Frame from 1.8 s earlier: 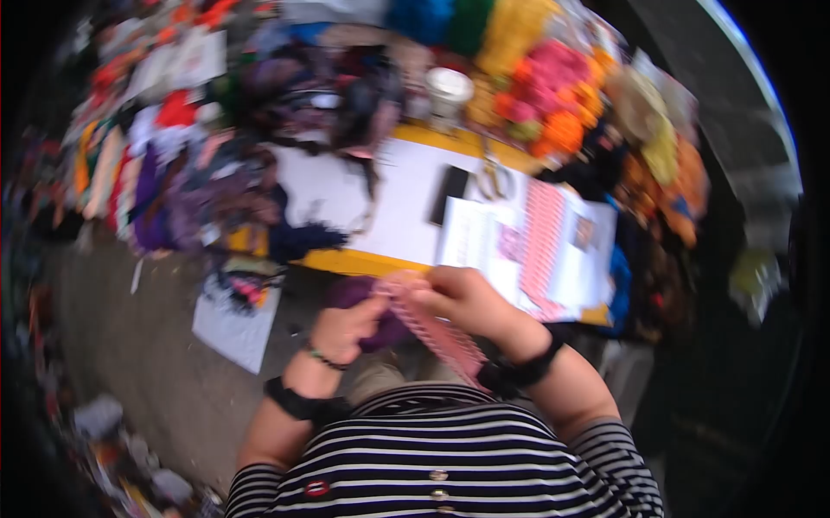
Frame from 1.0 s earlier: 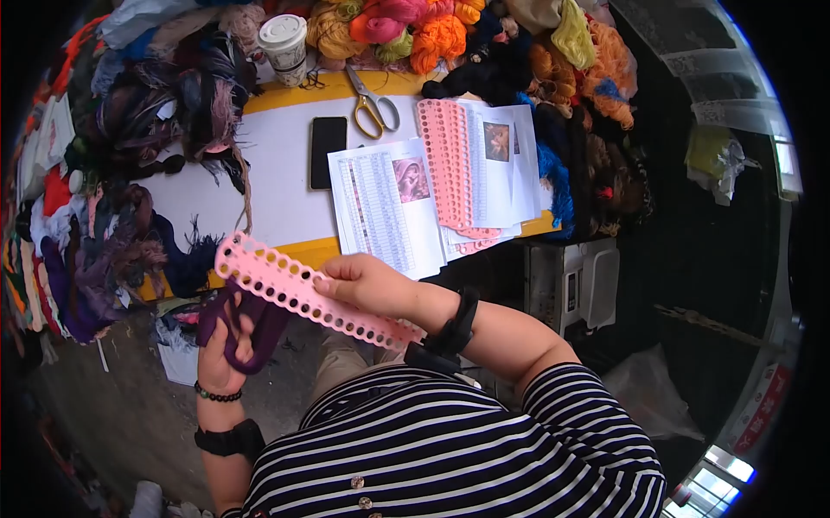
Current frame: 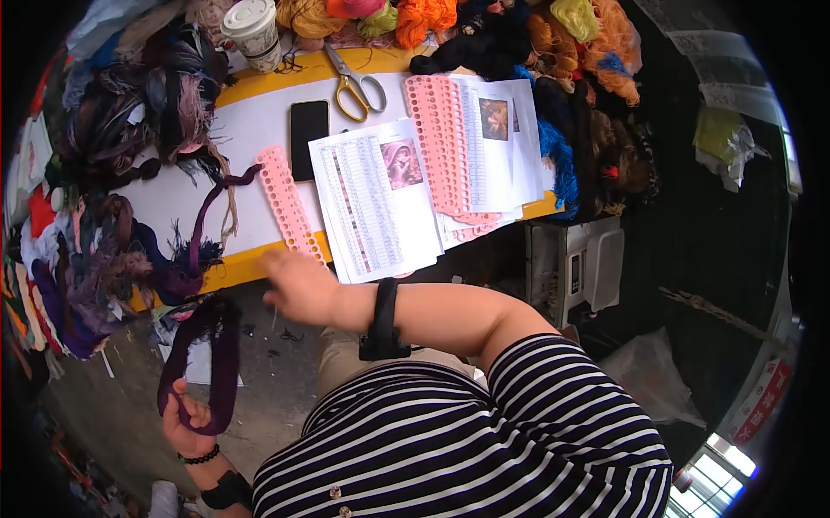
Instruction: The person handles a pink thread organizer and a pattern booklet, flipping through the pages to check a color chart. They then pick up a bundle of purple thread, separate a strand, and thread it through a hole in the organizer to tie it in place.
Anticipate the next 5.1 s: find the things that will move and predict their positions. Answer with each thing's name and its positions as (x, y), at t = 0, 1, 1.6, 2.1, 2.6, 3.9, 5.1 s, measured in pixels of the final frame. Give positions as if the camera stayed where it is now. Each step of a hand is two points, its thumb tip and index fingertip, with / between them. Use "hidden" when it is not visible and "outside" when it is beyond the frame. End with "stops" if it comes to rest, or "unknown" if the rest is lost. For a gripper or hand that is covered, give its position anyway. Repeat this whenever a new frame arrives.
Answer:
purple thread bundle: (207, 369) (293, 386) (298, 388) (295, 382) (293, 385) (307, 377) (307, 367)
left hand: (167, 396)/(178, 380) (282, 419)/(298, 426) (264, 412)/(278, 416) (269, 414)/(282, 415) (270, 416)/(282, 415) (289, 420)/(299, 416) (282, 408)/(292, 402)
right hand: (273, 300)/(258, 256) (419, 284)/(407, 265) (416, 268)/(407, 247) (417, 257)/(427, 251) (432, 236)/(434, 228) (356, 40)/(360, 7) (387, 229)/(375, 211)

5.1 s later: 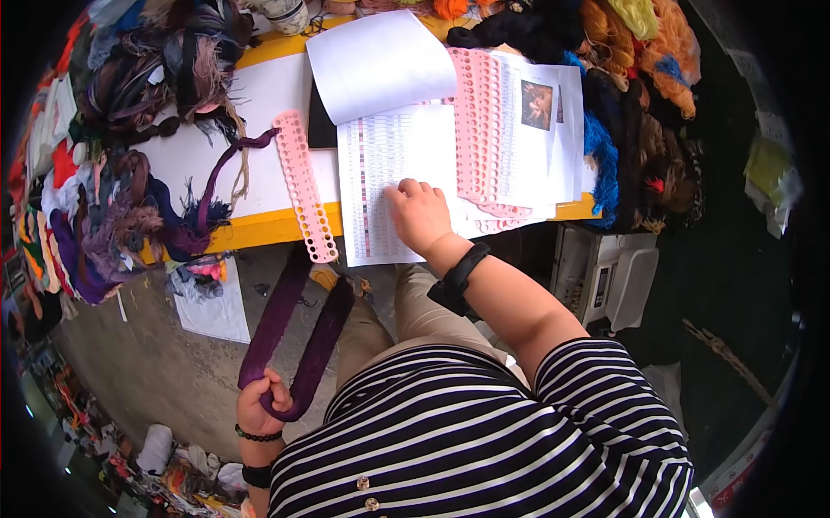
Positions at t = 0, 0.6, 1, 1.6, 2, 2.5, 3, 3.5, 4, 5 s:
purple thread bundle: (293, 343) (291, 348) (294, 346) (261, 335) (258, 335) (271, 340) stops
left hand: (261, 381)/(271, 377) (263, 381)/(272, 378) (262, 378)/(272, 376) (218, 370)/(228, 364) (218, 368)/(228, 363) (224, 366)/(233, 361) stops
right hand: (401, 209)/(390, 188) (400, 208)/(387, 179) (394, 207)/(386, 166) (396, 210)/(390, 167) (400, 207)/(391, 169) (397, 216)/(393, 180) (401, 227)/(395, 191) (402, 227)/(398, 198) (406, 222)/(403, 198) (409, 259)/(405, 245)

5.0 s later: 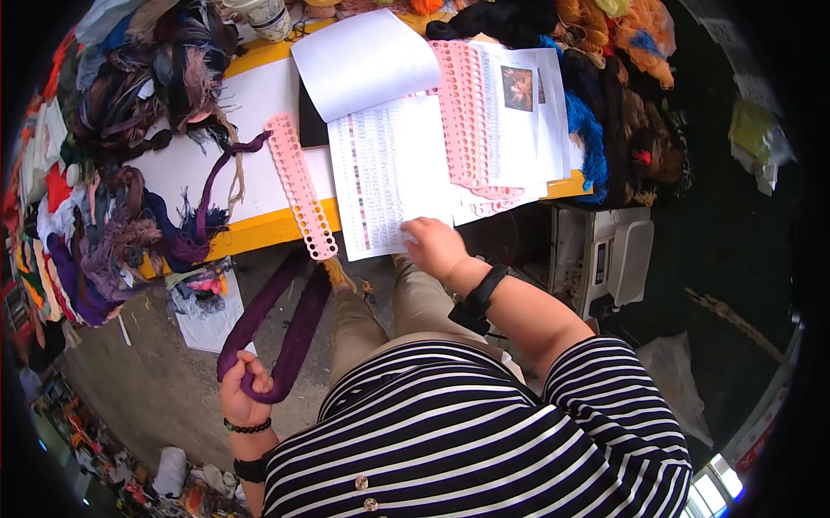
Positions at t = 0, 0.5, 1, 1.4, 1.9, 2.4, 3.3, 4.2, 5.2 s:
purple thread bundle: (275, 334) (261, 371) (218, 371) (204, 417) (145, 258) (206, 346) (222, 295) (113, 238) (113, 238)
left hand: (236, 364)/(247, 357) (249, 406)/(268, 413) (189, 389)/(177, 386) (194, 398)/(178, 375) (189, 361)/(176, 350) (144, 412)/(128, 402) (181, 406)/(139, 339) (176, 253)/(171, 243) (276, 232)/(276, 224)
right hand: (407, 246)/(403, 233) (269, 374)/(241, 354) (212, 391)/(226, 402) (186, 431)/(185, 428) (160, 375)/(157, 365) (229, 506)/(215, 488) (124, 398)/(132, 373) (401, 42)/(428, 37) (448, 180)/(439, 159)

